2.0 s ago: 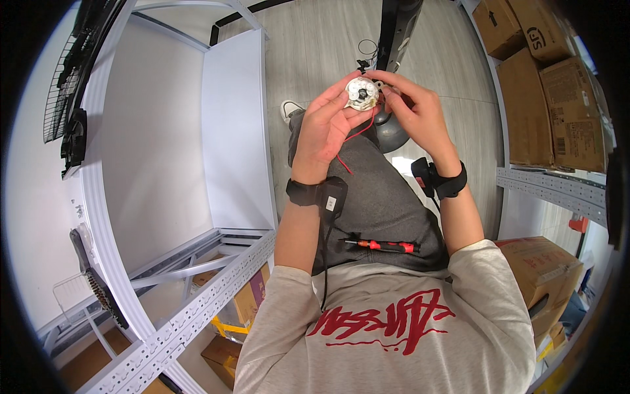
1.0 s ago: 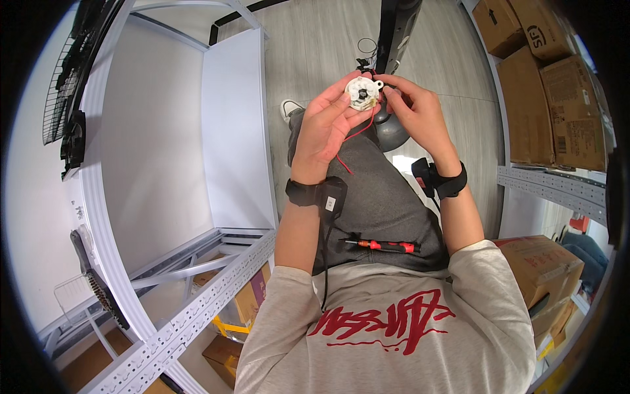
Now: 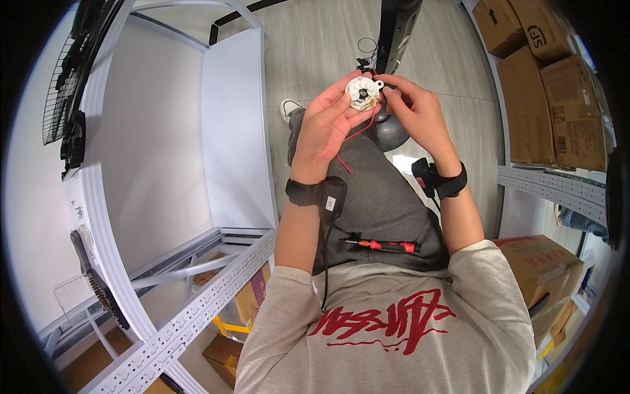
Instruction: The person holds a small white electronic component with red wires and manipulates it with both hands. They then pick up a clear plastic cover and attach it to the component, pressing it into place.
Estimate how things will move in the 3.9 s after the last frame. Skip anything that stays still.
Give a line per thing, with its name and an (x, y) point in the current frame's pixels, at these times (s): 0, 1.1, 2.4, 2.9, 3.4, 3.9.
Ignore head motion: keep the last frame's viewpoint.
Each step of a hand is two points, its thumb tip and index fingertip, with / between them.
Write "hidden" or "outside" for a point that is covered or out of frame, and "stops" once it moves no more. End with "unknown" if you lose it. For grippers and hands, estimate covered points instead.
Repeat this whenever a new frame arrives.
right hand: (387, 91)/(379, 79) (393, 87)/(389, 76) (386, 92)/(384, 82) (395, 82)/(390, 72) (391, 86)/(390, 76) (387, 95)/(382, 90)

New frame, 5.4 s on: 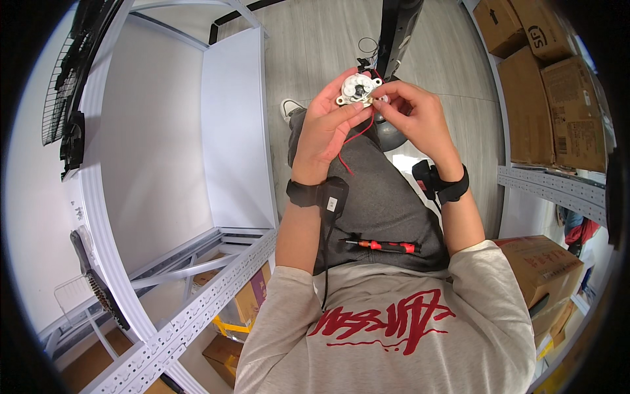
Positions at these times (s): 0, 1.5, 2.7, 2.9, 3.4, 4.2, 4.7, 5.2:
small translucent white plastic piece: (384, 98) (395, 89) (386, 97) stops
right hand: (379, 103)/(378, 96) (387, 90)/(382, 86) (378, 100)/(377, 95) stops

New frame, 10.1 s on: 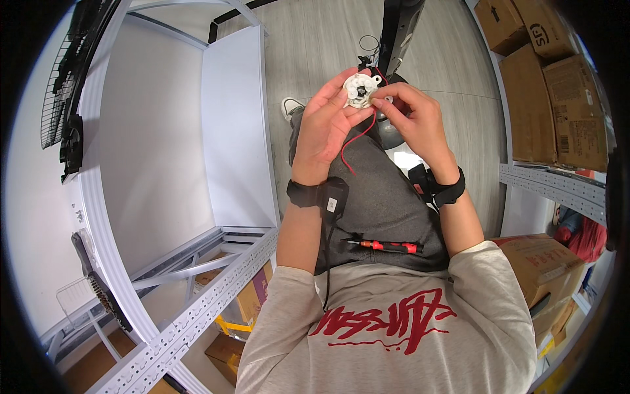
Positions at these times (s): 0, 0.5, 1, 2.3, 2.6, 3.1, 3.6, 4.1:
small translucent white plastic piece: (389, 99) (389, 100) (389, 100) (395, 93) (386, 94) (380, 89) (389, 86) (400, 91)
right hand: (378, 102)/(379, 95) (378, 102)/(378, 95) (379, 102)/(378, 95) (386, 97)/(390, 87) (382, 97)/(383, 85) (377, 96)/(380, 81) (389, 92)/(384, 76) (395, 93)/(393, 87)

